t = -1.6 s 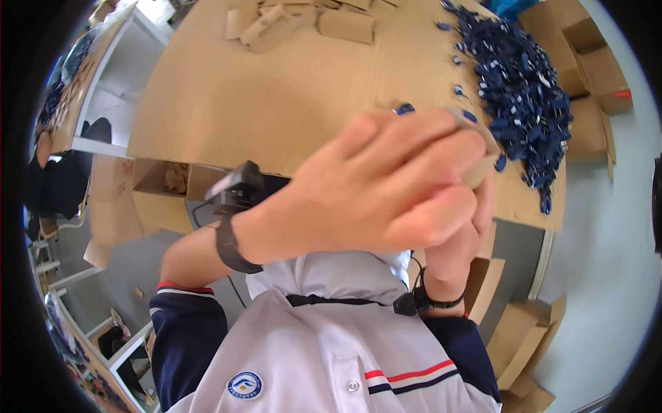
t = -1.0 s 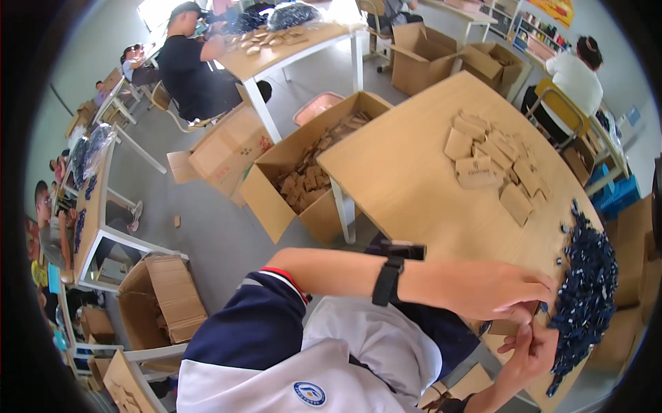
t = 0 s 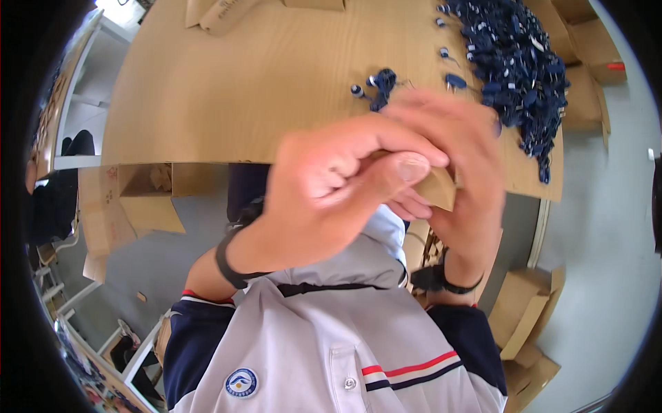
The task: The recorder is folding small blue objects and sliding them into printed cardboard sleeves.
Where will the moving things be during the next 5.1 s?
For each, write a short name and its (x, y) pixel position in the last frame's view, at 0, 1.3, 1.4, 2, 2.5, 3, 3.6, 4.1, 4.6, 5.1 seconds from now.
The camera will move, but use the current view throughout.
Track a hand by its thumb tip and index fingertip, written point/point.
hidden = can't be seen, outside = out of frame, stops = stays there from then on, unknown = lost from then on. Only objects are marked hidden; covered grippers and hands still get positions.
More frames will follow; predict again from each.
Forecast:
printed cardboard sleeve: (434, 186) (524, 259) (479, 243) hidden hidden hidden hidden hidden hidden hidden
bundled blue earphones: hidden (377, 132) (382, 134) (394, 58) (389, 45) (404, 29) (459, 11) outside hidden outside
bundled blue earphones: (383, 86) (383, 86) (383, 86) (383, 86) (383, 86) (336, 92) (383, 30) (385, 23) (362, 43) (367, 36)
printed cardboard sleeve: (225, 12) (225, 12) (225, 12) (225, 12) (225, 12) (225, 12) (225, 12) (225, 12) (225, 12) (223, 33)
left hand: (412, 150)/(433, 154) (373, 152)/(355, 126) (380, 143)/(367, 128) (404, 84)/(401, 48) (401, 67)/(395, 42) (382, 65)/(356, 34) (381, 51)/(380, 5) (391, 40)/(393, 6) (334, 62)/(340, 36) (219, 30)/(250, 14)
right hand: (421, 148)/(424, 112) (517, 240)/(534, 243) (501, 242)/(518, 244) (357, 143)/(391, 91) (467, 93)/(501, 68) (414, 55)/(428, 8) (477, 19)/outside outside unknown

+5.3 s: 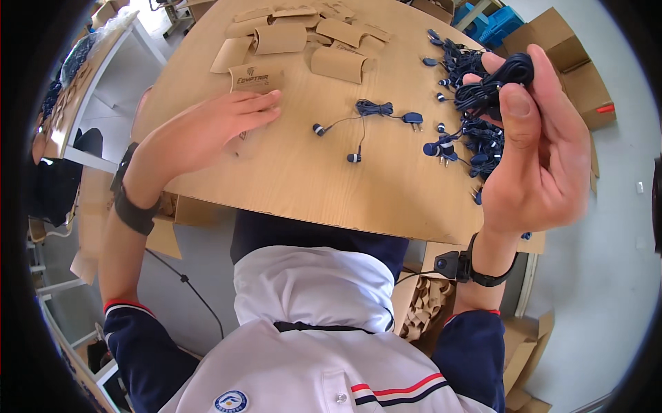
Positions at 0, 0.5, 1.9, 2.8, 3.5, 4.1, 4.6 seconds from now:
bundled blue earphones: (494, 85) (556, 126) (378, 214) hidden hidden hidden hidden
printed cardboard sleeve: (245, 139) (345, 197) (367, 226) (352, 178) (396, 208) (450, 248) (430, 216)
left hand: (229, 127)/(274, 111) (352, 207)/(365, 172) (405, 243)/(412, 215) (385, 193)/(407, 188) (435, 241)/(457, 214) (418, 224)/(404, 198) (418, 212)/(391, 206)
right hand: (514, 82)/(530, 45) (579, 123)/(603, 89) (397, 220)/(388, 194) (424, 234)/(433, 204) (462, 262)/(460, 234) (429, 237)/(392, 227) (374, 217)/(394, 184)

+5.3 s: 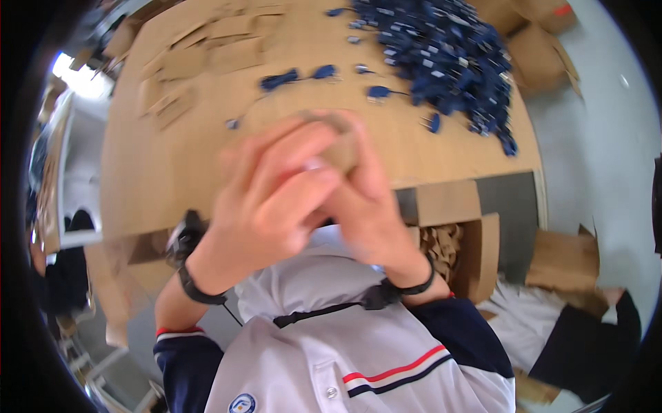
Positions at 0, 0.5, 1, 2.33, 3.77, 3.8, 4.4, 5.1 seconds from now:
bundled blue earphones: (279, 80) (279, 80) (279, 80) (279, 80) (358, 184) (357, 181) (336, 183) (381, 9)
printed cardboard sleeve: (336, 147) (334, 183) (353, 173) hidden hidden hidden hidden hidden
left hand: (322, 192)/(320, 179) (311, 202)/(317, 128) (321, 155)/(337, 124) (363, 275)/(376, 245) (304, 157)/(302, 155) (306, 160)/(305, 157) (307, 141)/(280, 102) (168, 119)/(166, 97)
right hand: (307, 164)/(309, 117) (339, 192)/(342, 173) (343, 175)/(360, 141) (362, 248)/(355, 238) (354, 179)/(369, 152) (356, 175)/(369, 147) (298, 193)/(311, 121) (323, 19)/outside

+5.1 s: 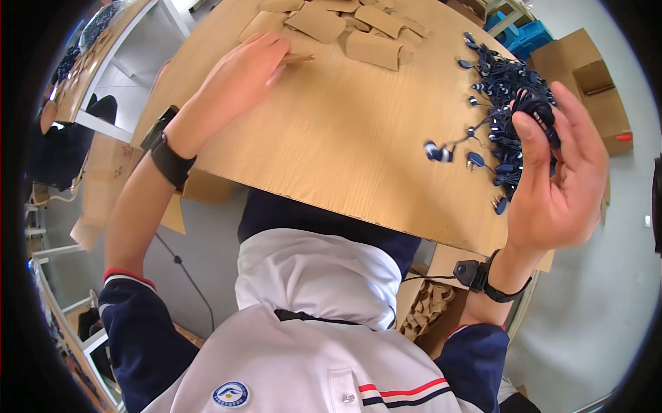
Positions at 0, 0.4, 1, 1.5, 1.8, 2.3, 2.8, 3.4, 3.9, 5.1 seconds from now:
bundled blue earphones: (535, 114) (613, 124) (432, 216) hidden hidden hidden hidden hidden hidden hidden
printed cardboard sleeve: (291, 59) (421, 181) (401, 221) (395, 222) (397, 221) (441, 161) (451, 165) (449, 223) (452, 238) (491, 202)
left hand: (282, 65)/(293, 43) (429, 204)/(437, 177) (446, 253)/(457, 211) (401, 240)/(408, 222) (402, 239)/(402, 227) (431, 129)/(477, 149) (437, 227)/(473, 206) (429, 233)/(461, 200) (444, 255)/(424, 247) (451, 226)/(481, 206)
right hand: (526, 115)/(550, 97) (626, 127)/(642, 110) (463, 243)/(463, 207) (410, 223)/(412, 217) (411, 226)/(409, 216) (422, 205)/(443, 180) (453, 241)/(451, 215) (455, 223)/(415, 196) (426, 251)/(402, 224) (468, 198)/(462, 172)

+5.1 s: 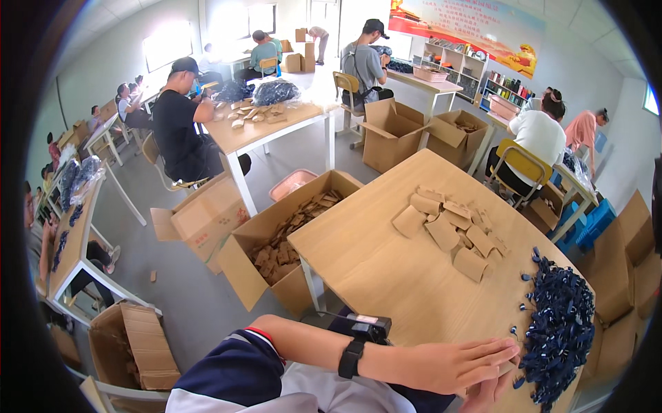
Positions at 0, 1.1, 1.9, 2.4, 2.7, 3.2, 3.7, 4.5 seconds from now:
printed cardboard sleeve: (507, 367) (489, 325) outside outside outside hidden hidden hidden
bundled blue earphones: hidden hidden (524, 359) (524, 359) (523, 358) (520, 358) (550, 360) (518, 357)
left hand: (476, 376)/(497, 363) (480, 339)/(492, 333) outside outside/(500, 407) (452, 396)/(501, 367) (440, 370)/(466, 362) (502, 372)/(537, 337) (514, 350)/(521, 350)
right hand: (493, 365)/(495, 350) (488, 352)/(494, 349) outside outside/(480, 390) outside (513, 362)/(522, 347) (586, 354)/(602, 339) (521, 365)/(539, 340)

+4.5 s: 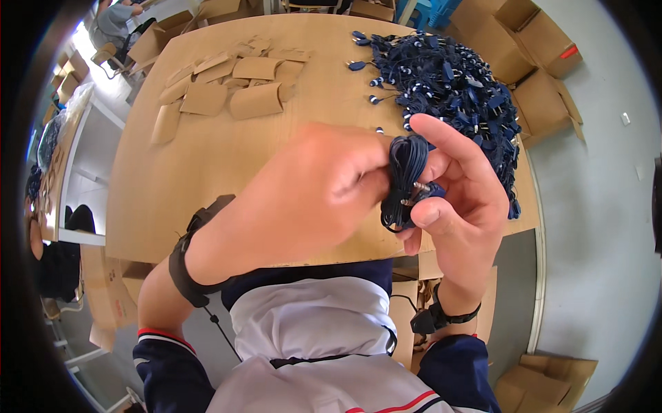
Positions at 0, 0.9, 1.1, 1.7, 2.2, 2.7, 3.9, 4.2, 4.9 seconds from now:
bundled blue earphones: (405, 184) (419, 174) (436, 131) (458, 97) (381, 229) (330, 262) hidden hidden hidden
printed cardboard sleeve: (257, 101) (257, 101) (267, 103) (253, 190) (323, 258) (308, 269) (301, 260) (289, 223) (306, 224)
left hand: (384, 180)/(399, 172) (323, 153)/(325, 141) (287, 117)/(274, 89) (256, 208)/(263, 171) (343, 272)/(343, 239) (345, 291)/(354, 248) (326, 272)/(330, 255) (301, 242)/(327, 222) (278, 308)/(276, 239)
right hand: (413, 204)/(418, 143) (414, 187)/(426, 140) (432, 139)/(449, 94) (493, 138)/(499, 1) (386, 291)/(379, 84) (326, 283)/(315, 242) (321, 260)/(306, 259) (343, 265)/(356, 212) (329, 289)/(338, 250)

